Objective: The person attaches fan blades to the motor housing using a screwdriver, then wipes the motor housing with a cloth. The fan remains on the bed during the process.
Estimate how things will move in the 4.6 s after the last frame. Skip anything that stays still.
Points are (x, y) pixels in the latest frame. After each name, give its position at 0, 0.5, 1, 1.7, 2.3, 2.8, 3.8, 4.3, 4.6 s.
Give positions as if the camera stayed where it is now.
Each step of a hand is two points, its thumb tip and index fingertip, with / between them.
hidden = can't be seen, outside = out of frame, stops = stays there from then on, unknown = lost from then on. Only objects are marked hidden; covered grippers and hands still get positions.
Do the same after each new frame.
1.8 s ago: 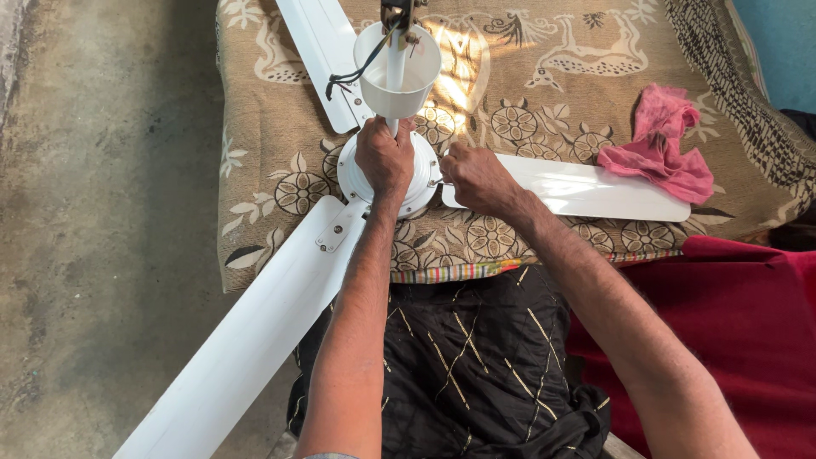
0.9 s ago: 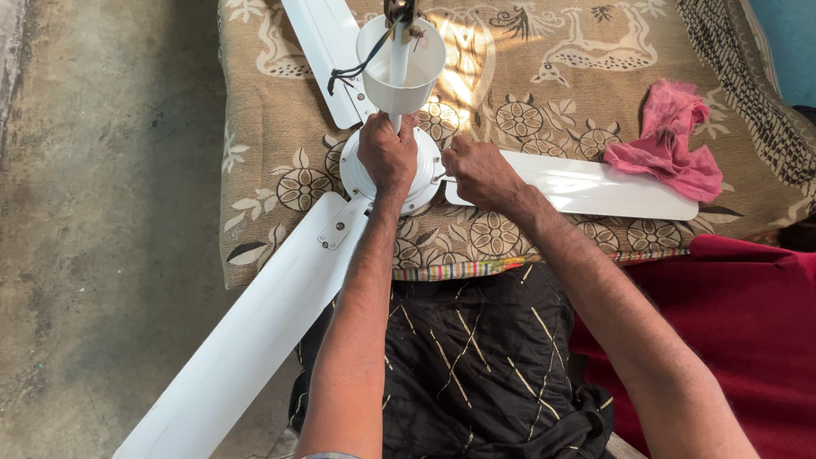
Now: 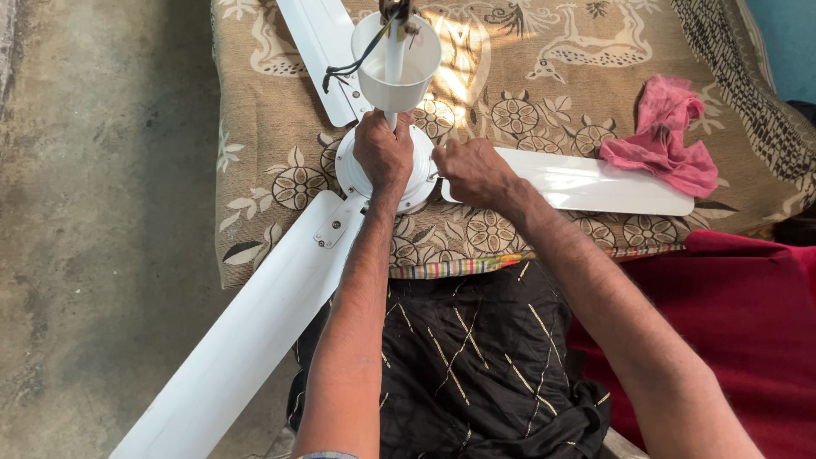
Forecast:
right hand: (452, 160)/(449, 157) (450, 155)/(449, 151) (447, 166)/(454, 169) (453, 160)/(448, 163) (444, 159)/(455, 165) (443, 158)/(449, 159) (436, 153)/(445, 156) (435, 162)/(442, 158) (446, 153)/(449, 152)

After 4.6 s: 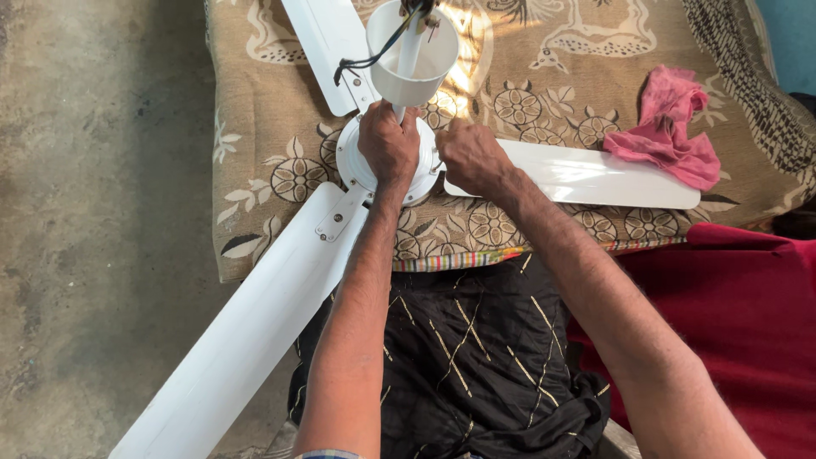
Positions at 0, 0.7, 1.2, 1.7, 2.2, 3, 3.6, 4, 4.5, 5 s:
small screwdriver: (440, 163) (442, 166) (439, 164) (441, 164) (442, 163) (453, 139) (450, 140) stops
right hand: (451, 147)/(454, 146) (460, 153)/(458, 155) (447, 163)/(451, 155) (441, 164)/(457, 155) (441, 160)/(453, 156) (460, 133)/(459, 135) (462, 132)/(456, 135) (466, 127)/(456, 133) (462, 128)/(451, 136) (451, 128)/(456, 131)

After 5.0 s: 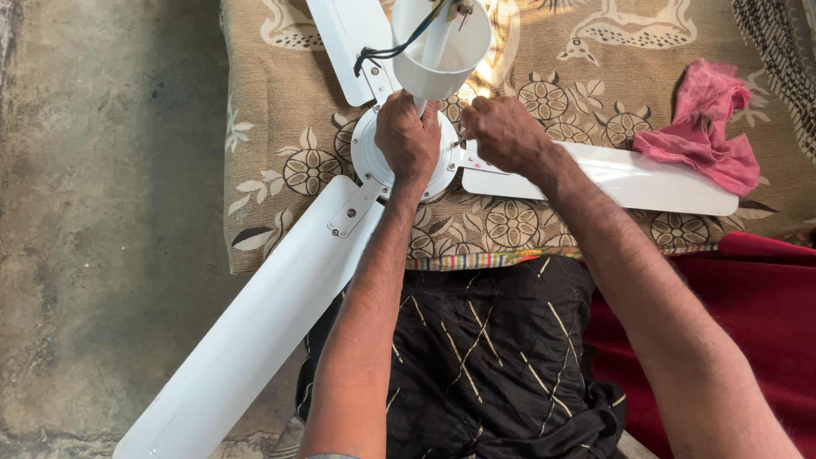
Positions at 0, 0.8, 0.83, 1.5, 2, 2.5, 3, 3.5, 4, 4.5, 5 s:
right hand: (470, 123)/(475, 125) (466, 131)/(482, 127) (467, 127)/(482, 123) (479, 130)/(485, 120) (469, 139)/(473, 127) (459, 137)/(484, 130) (461, 137)/(474, 123) (467, 127)/(475, 121) (462, 122)/(473, 115) (460, 131)/(479, 122) (483, 129)/(484, 135)

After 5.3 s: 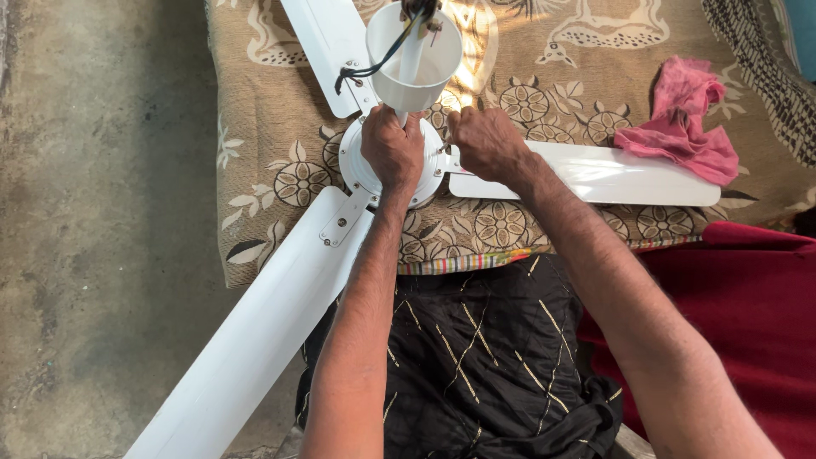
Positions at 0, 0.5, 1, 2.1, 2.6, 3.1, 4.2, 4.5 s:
right hand: (457, 133)/(463, 126) (455, 131)/(464, 127) (463, 129)/(470, 135) (461, 136)/(463, 139) (463, 139)/(467, 134) (461, 142)/(461, 132) (467, 136)/(472, 149) (469, 142)/(474, 154)

